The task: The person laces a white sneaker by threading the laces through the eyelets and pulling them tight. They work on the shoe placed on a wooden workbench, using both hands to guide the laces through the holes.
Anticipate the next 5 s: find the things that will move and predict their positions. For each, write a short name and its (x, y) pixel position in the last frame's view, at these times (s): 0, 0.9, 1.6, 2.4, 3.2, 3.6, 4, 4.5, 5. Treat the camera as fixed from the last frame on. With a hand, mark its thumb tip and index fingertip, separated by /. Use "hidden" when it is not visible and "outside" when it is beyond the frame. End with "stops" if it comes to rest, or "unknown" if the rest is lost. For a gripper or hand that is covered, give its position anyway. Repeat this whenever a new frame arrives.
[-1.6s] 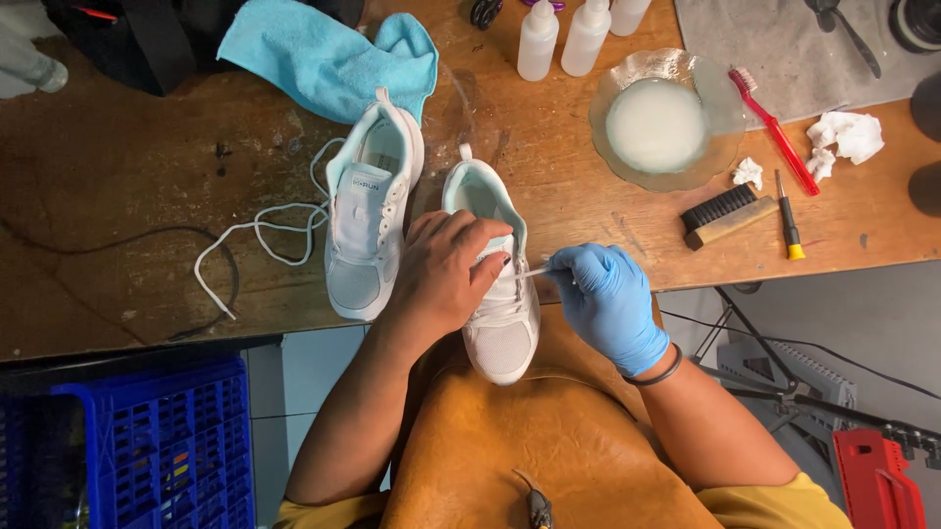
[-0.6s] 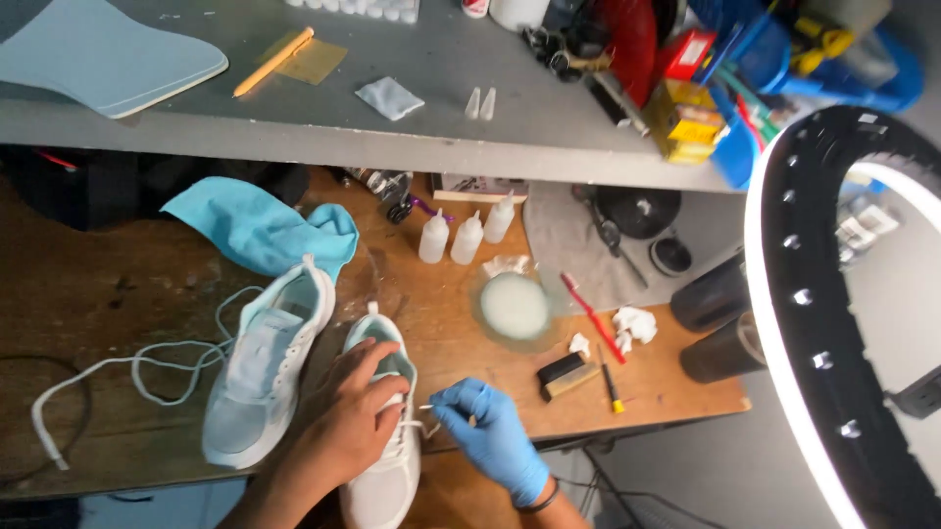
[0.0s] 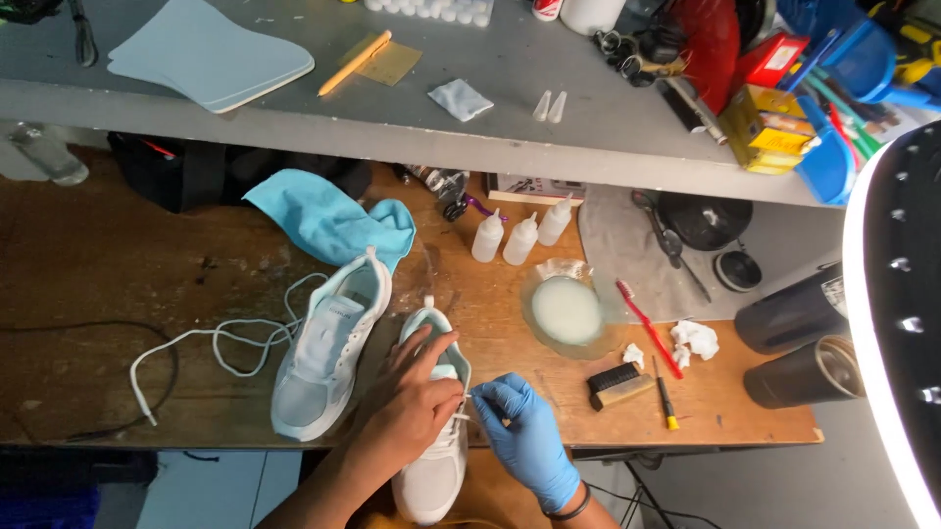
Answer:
white sneaker with mint lining: (432, 414) (443, 401) (446, 403) (446, 405) (436, 415) (429, 414) (428, 411) (401, 412) (359, 419)
white shoelace: (456, 417) (453, 426) (450, 427) (397, 410) (405, 414) (398, 413) (404, 421) (399, 448) (362, 437)
left hand: (457, 394)/(445, 406) (446, 396)/(455, 400) (451, 405)/(454, 403) (237, 379)/(250, 384) (281, 388)/(305, 373) (230, 377)/(247, 357) (268, 401)/(284, 397) (363, 422)/(383, 414) (333, 407)/(356, 408)
right hand: (476, 404)/(474, 400) (463, 405)/(470, 402) (472, 412)/(471, 411) (463, 424)/(454, 420) (456, 419)/(458, 413) (463, 415)/(462, 411) (470, 416)/(460, 410) (443, 427)/(433, 415) (448, 416)/(436, 418)

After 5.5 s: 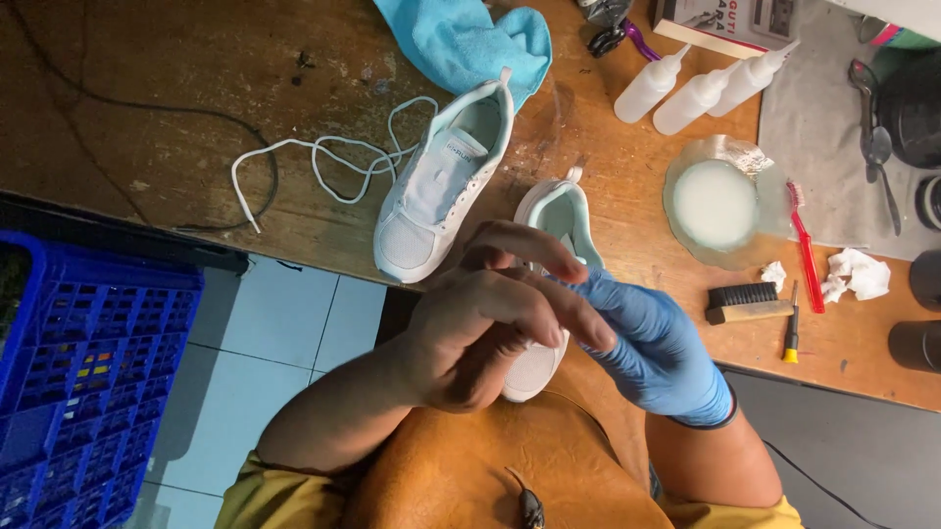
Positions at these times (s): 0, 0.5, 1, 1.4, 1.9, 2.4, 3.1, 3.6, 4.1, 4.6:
white sneaker with mint lining: (547, 279) (545, 289) (540, 288) (539, 290) (537, 290) (563, 289) (549, 282) (546, 280) (549, 282) (581, 287)
white shoelace: (553, 304) (589, 302) (516, 319) (513, 317) (525, 313) (574, 318) (542, 316) (535, 318) (554, 319) (602, 327)
left hand: (530, 325)/(549, 339) (531, 252)/(500, 265) (501, 251)/(515, 270) (499, 253)/(516, 264) (509, 272)/(512, 253) (571, 282)/(563, 251) (526, 261)/(533, 254) (528, 265)/(530, 264) (542, 276)/(547, 267) (592, 288)/(595, 279)
right hand: (590, 336)/(569, 287) (735, 320)/(735, 296) (537, 279)/(535, 271) (533, 272)/(532, 268) (544, 267)/(544, 265) (600, 267)/(596, 271) (561, 259)/(562, 254) (548, 258)/(553, 257) (565, 260)/(568, 257) (608, 264)/(606, 270)

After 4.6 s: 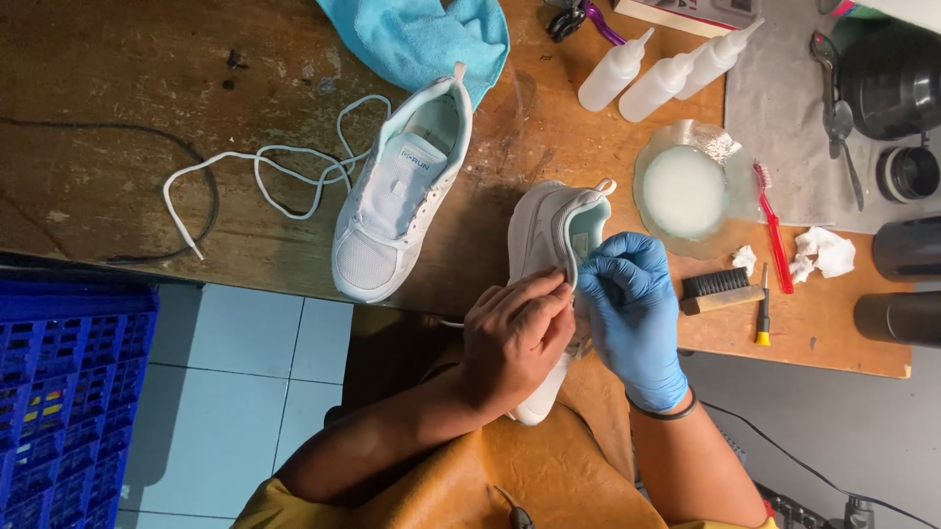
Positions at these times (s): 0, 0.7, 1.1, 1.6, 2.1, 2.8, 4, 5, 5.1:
white sneaker with mint lining: (556, 297) (537, 294) (515, 289) (519, 291) (535, 295) (525, 294) (520, 289) (554, 313) (554, 313)
white shoelace: (579, 338) (547, 336) (508, 328) (503, 327) (537, 337) (528, 329) (526, 328) (557, 335) (556, 333)
left hand: (567, 300)/(569, 291) (531, 297)/(537, 290) (497, 279)/(491, 268) (479, 285)/(489, 273) (515, 297)/(520, 277) (508, 293)/(497, 282) (508, 271)/(508, 265) (546, 327)/(557, 323) (547, 319)/(550, 318)
right hand: (582, 269)/(581, 275) (552, 260)/(551, 262) (510, 267)/(519, 273) (514, 272)/(517, 275) (529, 268)/(538, 273) (534, 269)/(530, 270) (521, 271)/(516, 263) (579, 347)/(581, 334) (587, 325)/(583, 317)

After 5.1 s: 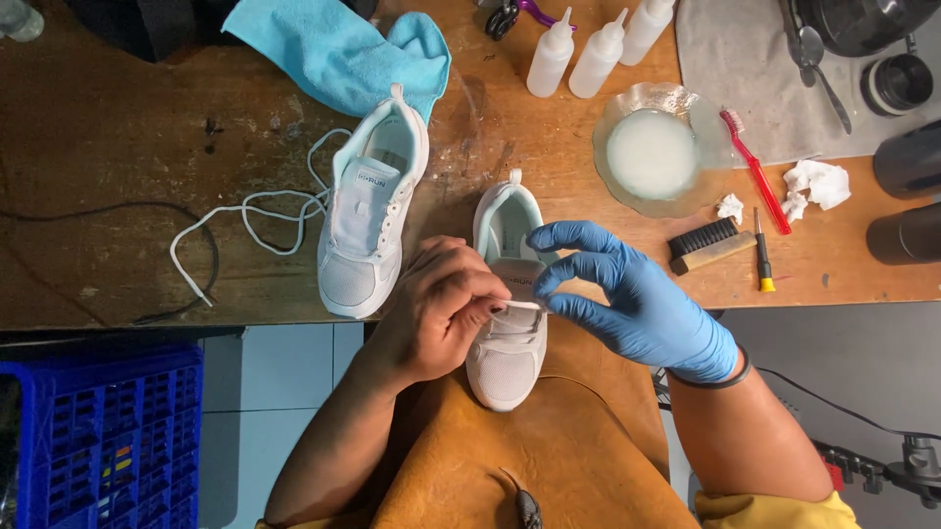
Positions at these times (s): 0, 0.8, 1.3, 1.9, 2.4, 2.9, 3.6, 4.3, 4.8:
white sneaker with mint lining: (509, 294) (510, 294) (511, 294) (508, 303) (496, 308) (492, 308) (486, 312) (463, 305) (460, 309)
white shoelace: (515, 313) (506, 293) (506, 294) (502, 325) (496, 318) (487, 319) (447, 315) (464, 322) (465, 330)
left hand: (499, 301)/(505, 300) (458, 272)/(474, 267) (462, 267)/(465, 274) (485, 281)/(480, 285) (471, 280)/(473, 267) (446, 278)/(452, 276) (370, 299)/(380, 305) (438, 272)/(433, 278) (403, 298)/(426, 287)
right hand: (545, 300)/(541, 294) (551, 275)/(532, 278) (539, 275)/(523, 276) (487, 295)/(488, 292) (528, 300)/(537, 315) (531, 294)/(500, 256) (507, 300)/(501, 294) (481, 301)/(467, 282) (469, 291)/(459, 283)

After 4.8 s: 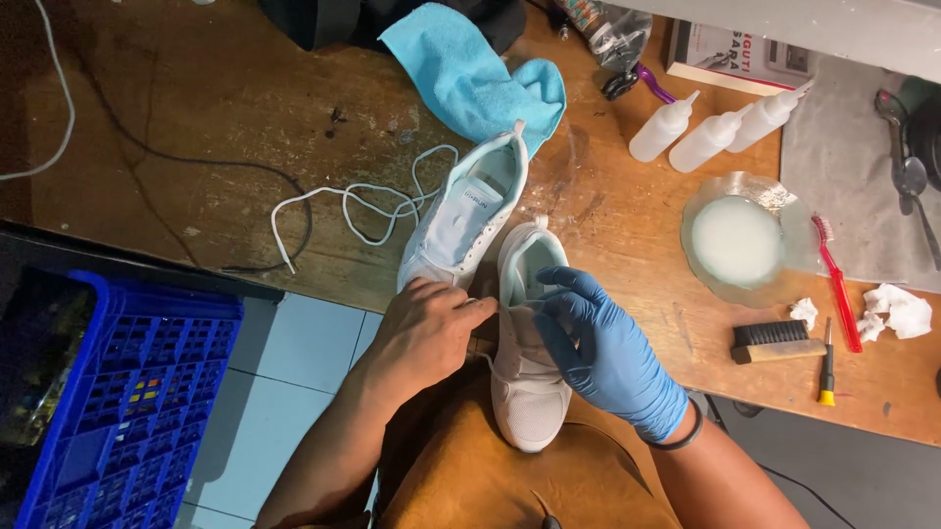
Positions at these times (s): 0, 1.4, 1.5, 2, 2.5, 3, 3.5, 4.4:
white shoelace: (522, 357) (533, 348) (533, 349) (532, 349) (536, 347) (536, 350) (545, 353) (543, 354)
left hand: (472, 311)/(494, 306) (496, 311)/(503, 310) (494, 310)/(503, 308) (496, 309)/(503, 306) (507, 314)/(514, 313) (511, 315)/(519, 315) (529, 351)/(538, 340) (536, 351)/(539, 337)
right hand: (540, 322)/(532, 312) (558, 313)/(537, 303) (561, 310)/(540, 300) (574, 311)/(550, 304) (560, 310)/(550, 306) (575, 309)/(561, 306) (565, 348)/(564, 338) (579, 338)/(574, 337)

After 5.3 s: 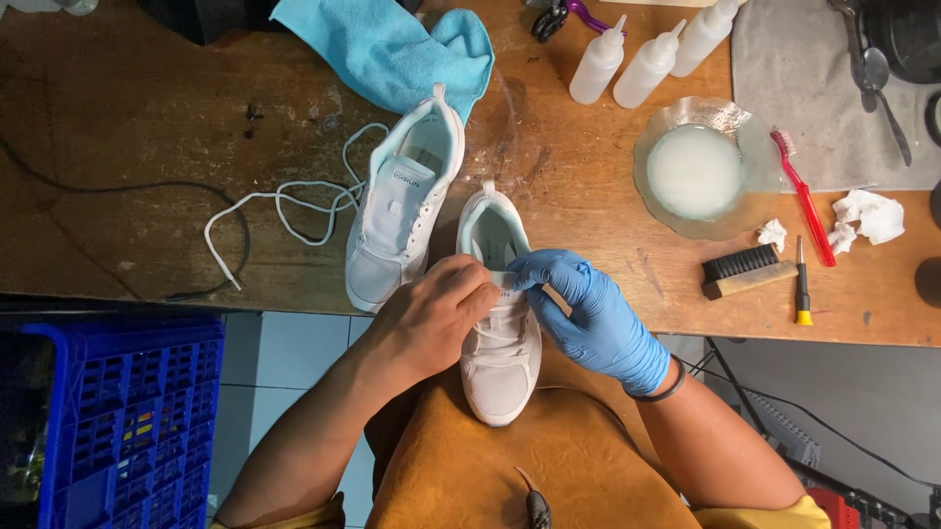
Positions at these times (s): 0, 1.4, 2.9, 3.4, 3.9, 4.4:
white shoelace: (497, 325) (428, 321) (479, 335) (475, 332) (481, 330) (530, 302)
left hand: (486, 292)/(486, 301) (367, 371)/(413, 363) (463, 309)/(460, 310) (473, 297)/(458, 288) (491, 314)/(468, 285) (485, 313)/(473, 287)
right hand: (532, 288)/(517, 282) (495, 297)/(484, 289) (484, 294)/(470, 287) (493, 297)/(481, 289) (505, 291)/(496, 258) (617, 286)/(617, 288)

